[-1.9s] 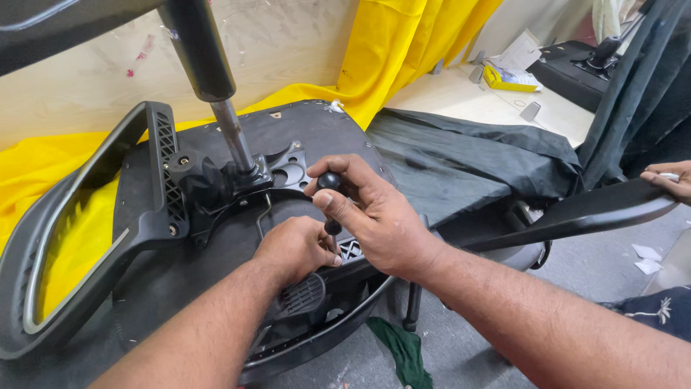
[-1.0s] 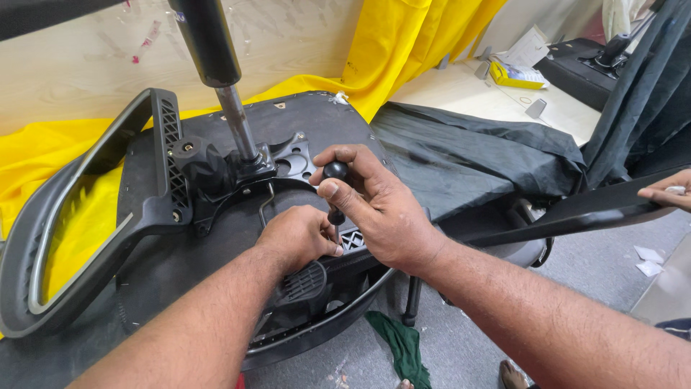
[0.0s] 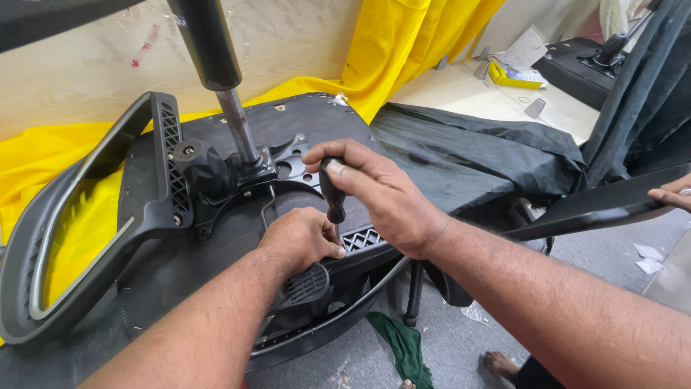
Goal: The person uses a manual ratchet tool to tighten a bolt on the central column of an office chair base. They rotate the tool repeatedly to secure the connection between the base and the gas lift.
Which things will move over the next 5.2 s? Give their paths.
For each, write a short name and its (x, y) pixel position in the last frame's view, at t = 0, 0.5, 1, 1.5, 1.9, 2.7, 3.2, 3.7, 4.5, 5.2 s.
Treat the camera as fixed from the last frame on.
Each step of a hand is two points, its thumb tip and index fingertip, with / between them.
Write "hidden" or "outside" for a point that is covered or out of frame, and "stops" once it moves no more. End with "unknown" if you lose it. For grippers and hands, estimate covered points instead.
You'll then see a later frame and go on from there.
black-handled screwdriver: (335, 201) (327, 203) (322, 199) (329, 204) (334, 198) (330, 195) (334, 199) (324, 182) (327, 202) (334, 209)
left hand: (341, 258)/(333, 251) (344, 260)/(333, 245) (348, 258)/(338, 245) (344, 260)/(340, 250) (345, 260)/(340, 248) (347, 258)/(342, 248) (349, 260)/(342, 245) (352, 255)/(356, 222) (344, 261)/(326, 246) (342, 263)/(335, 245)
right hand: (334, 171)/(310, 164) (316, 153)/(315, 174) (302, 178)/(312, 167) (312, 161)/(304, 166) (328, 152)/(320, 161) (331, 147)/(321, 160) (332, 148)/(323, 178) (276, 181)/(299, 184) (320, 134)/(296, 159) (305, 178)/(303, 174)

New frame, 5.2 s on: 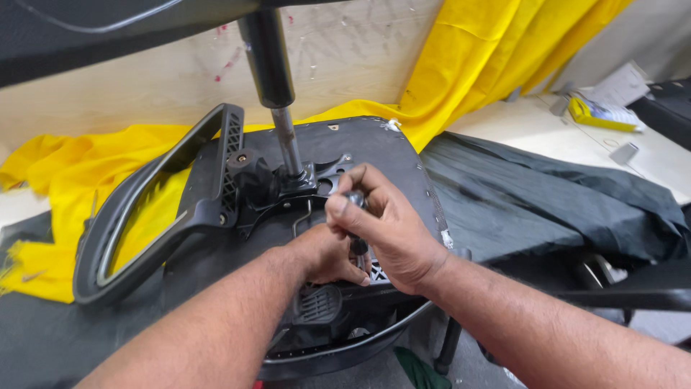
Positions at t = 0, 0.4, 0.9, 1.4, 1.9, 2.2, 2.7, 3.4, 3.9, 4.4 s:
black-handled screwdriver: (357, 232) (351, 223) (346, 220) (348, 225) (347, 220) (352, 224) (336, 228) (348, 226) (346, 224) (343, 221)
left hand: (364, 286)/(360, 267) (366, 284)/(359, 269) (357, 283)/(357, 271) (363, 283)/(357, 263) (365, 282)/(355, 268) (367, 283)/(355, 265) (359, 286)/(365, 258) (367, 284)/(359, 265) (364, 282)/(353, 262) (364, 278)/(379, 247)
right hand: (334, 199)/(333, 194) (352, 177)/(333, 190) (351, 180)/(332, 189) (348, 181)/(333, 201) (346, 179)/(329, 191) (339, 182)/(339, 188) (326, 189)/(323, 195) (337, 195)/(332, 193) (335, 196)/(335, 188) (321, 206)/(328, 201)

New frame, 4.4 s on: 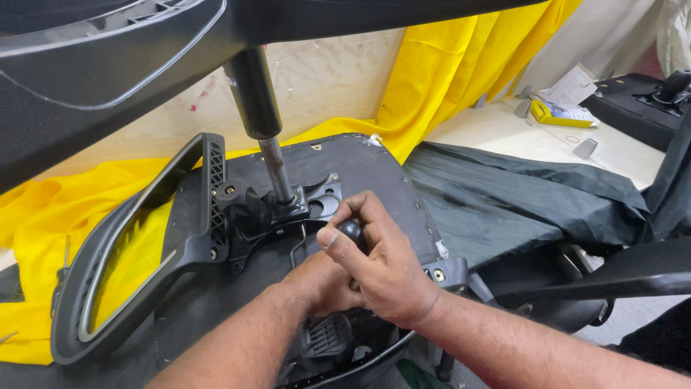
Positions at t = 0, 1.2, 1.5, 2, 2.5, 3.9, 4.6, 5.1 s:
black-handled screwdriver: (352, 249) (363, 245) (357, 258) (365, 252) (364, 257) (365, 251) (363, 258) (358, 247)
left hand: (373, 300)/(384, 266) (372, 301)/(367, 280) (374, 306)/(368, 281) (372, 304)/(366, 279) (375, 303)/(366, 275) (372, 309)/(357, 296) stops
right hand: (329, 236)/(334, 228) (342, 229)/(345, 225) (348, 217)/(340, 223) (370, 207)/(352, 216) (368, 211)/(352, 224) (346, 248)/(359, 214) (358, 235)/(352, 213) (352, 242)/(364, 188)

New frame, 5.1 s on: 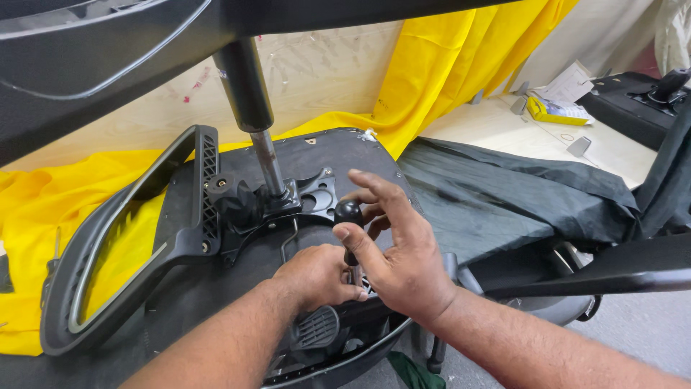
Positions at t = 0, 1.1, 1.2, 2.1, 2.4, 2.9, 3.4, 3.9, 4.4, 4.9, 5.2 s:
black-handled screwdriver: (350, 238) (331, 239) (333, 238) (340, 245) (343, 248) (337, 247) (324, 262) (338, 253) (347, 238) (349, 235) (342, 246)
left hand: (364, 301)/(351, 287) (363, 292)/(361, 267) (361, 289)/(361, 259) (361, 297)/(352, 280) (362, 299)/(351, 279) (349, 297)/(354, 284) (351, 298)/(349, 269) (351, 298)/(348, 276) (354, 298)/(341, 281) (356, 298)/(339, 281) (351, 298)/(349, 283)
right hand: (344, 232)/(357, 180) (318, 249)/(316, 211) (318, 249)/(320, 211) (340, 228)/(324, 214) (335, 232)/(322, 211) (333, 227)/(320, 201) (324, 268)/(302, 235) (329, 257)/(323, 233) (339, 239)/(334, 201) (332, 244)/(337, 196) (338, 232)/(320, 204)

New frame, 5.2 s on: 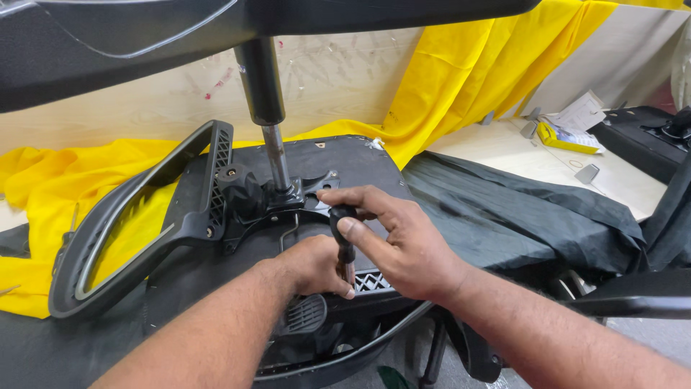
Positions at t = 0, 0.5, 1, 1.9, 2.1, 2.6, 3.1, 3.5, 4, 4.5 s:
black-handled screwdriver: (344, 240) (349, 237) (348, 246) (335, 248) (342, 250) (346, 255) (349, 249) (351, 248) (344, 244) (338, 248)
left hand: (351, 299)/(351, 285) (350, 298)/(342, 286) (348, 299)/(341, 285) (352, 299)/(348, 284) (349, 297)/(345, 280) (350, 295)/(349, 278) (343, 272)/(339, 264) (346, 312)/(353, 292) (350, 272)/(350, 244) (361, 262)/(345, 246)
right hand: (342, 227)/(328, 200) (336, 219)/(341, 196) (344, 234)/(337, 200) (337, 238)/(314, 213) (329, 246)/(323, 217) (332, 246)/(330, 217) (342, 241)/(341, 209) (339, 232)/(344, 198) (354, 235)/(339, 203) (341, 252)/(323, 211)

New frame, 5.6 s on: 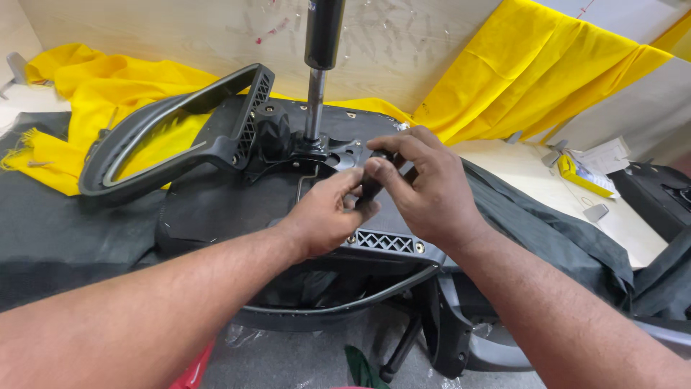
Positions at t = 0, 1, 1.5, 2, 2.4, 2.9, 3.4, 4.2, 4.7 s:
left hand: (380, 212)/(380, 188) (387, 210)/(368, 187) (384, 209)/(357, 195) (377, 206)/(377, 187) (383, 213)/(364, 191) (377, 216)/(356, 199) (383, 213)/(368, 196) (382, 212)/(376, 188) (388, 210)/(367, 190)
right hand: (375, 164)/(376, 144) (369, 168)/(370, 133) (375, 162)/(376, 136) (388, 171)/(386, 141) (378, 174)/(380, 147) (365, 180)/(366, 151) (380, 176)/(380, 145) (372, 183)/(371, 143) (379, 177)/(377, 142)

